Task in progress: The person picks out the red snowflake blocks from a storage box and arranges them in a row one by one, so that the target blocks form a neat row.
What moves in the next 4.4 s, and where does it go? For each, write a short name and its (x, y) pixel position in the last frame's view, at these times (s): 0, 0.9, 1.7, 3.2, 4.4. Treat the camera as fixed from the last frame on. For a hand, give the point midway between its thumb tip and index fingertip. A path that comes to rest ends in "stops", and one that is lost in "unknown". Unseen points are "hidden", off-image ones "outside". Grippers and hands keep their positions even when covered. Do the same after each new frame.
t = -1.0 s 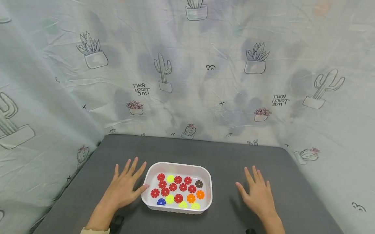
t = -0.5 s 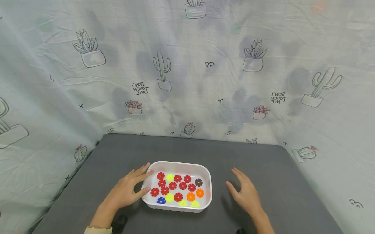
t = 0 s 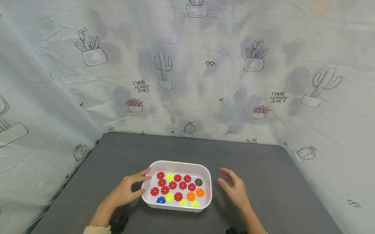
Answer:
right hand: (218, 175) (189, 169) (183, 174) (183, 180) (181, 175)

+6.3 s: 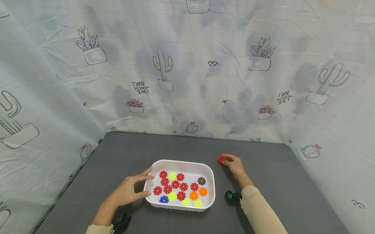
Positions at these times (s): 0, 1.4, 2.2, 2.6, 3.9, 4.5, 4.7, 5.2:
red snowflake block: (195, 187) (195, 187) (195, 187) (195, 187) (194, 185) (193, 182) (193, 182) (191, 178)
right hand: (222, 160) (214, 163) (191, 166) (187, 176) (190, 190) (189, 189) (188, 188) (186, 181)

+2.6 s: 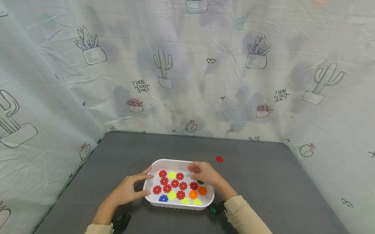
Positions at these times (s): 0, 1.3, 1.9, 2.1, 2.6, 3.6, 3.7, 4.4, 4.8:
red snowflake block: (194, 186) (194, 183) (193, 180) (193, 180) (191, 176) (211, 159) (217, 158) (228, 158) (228, 157)
right hand: (187, 174) (190, 187) (189, 187) (188, 186) (186, 179) (208, 161) (214, 160) (227, 159) (227, 158)

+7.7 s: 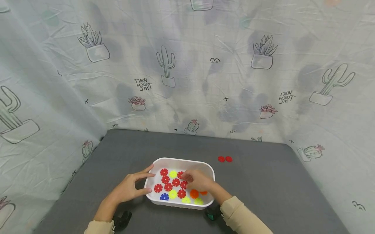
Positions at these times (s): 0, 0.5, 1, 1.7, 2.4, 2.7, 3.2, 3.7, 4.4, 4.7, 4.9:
red snowflake block: (184, 185) (184, 185) (185, 184) (185, 183) (184, 175) (195, 169) (222, 160) (235, 160) stops
right hand: (182, 186) (180, 188) (181, 189) (180, 187) (181, 176) (193, 170) (220, 161) (235, 159) stops

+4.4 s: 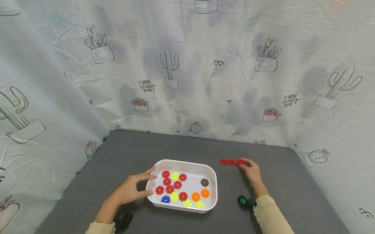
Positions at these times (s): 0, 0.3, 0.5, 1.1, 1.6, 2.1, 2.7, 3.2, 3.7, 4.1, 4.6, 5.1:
right hand: (240, 163) (239, 164) (239, 164) (241, 164) (240, 162) (222, 158) (194, 168) (179, 188) (179, 193) (179, 195) stops

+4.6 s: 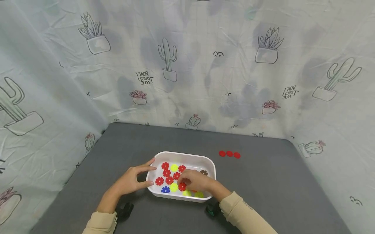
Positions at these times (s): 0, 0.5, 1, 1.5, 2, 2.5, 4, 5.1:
red snowflake block: (182, 187) (183, 186) (183, 187) (183, 186) (181, 183) (183, 175) (238, 156) (245, 156)
right hand: (179, 190) (180, 190) (180, 189) (179, 189) (178, 185) (180, 175) (240, 156) (246, 157)

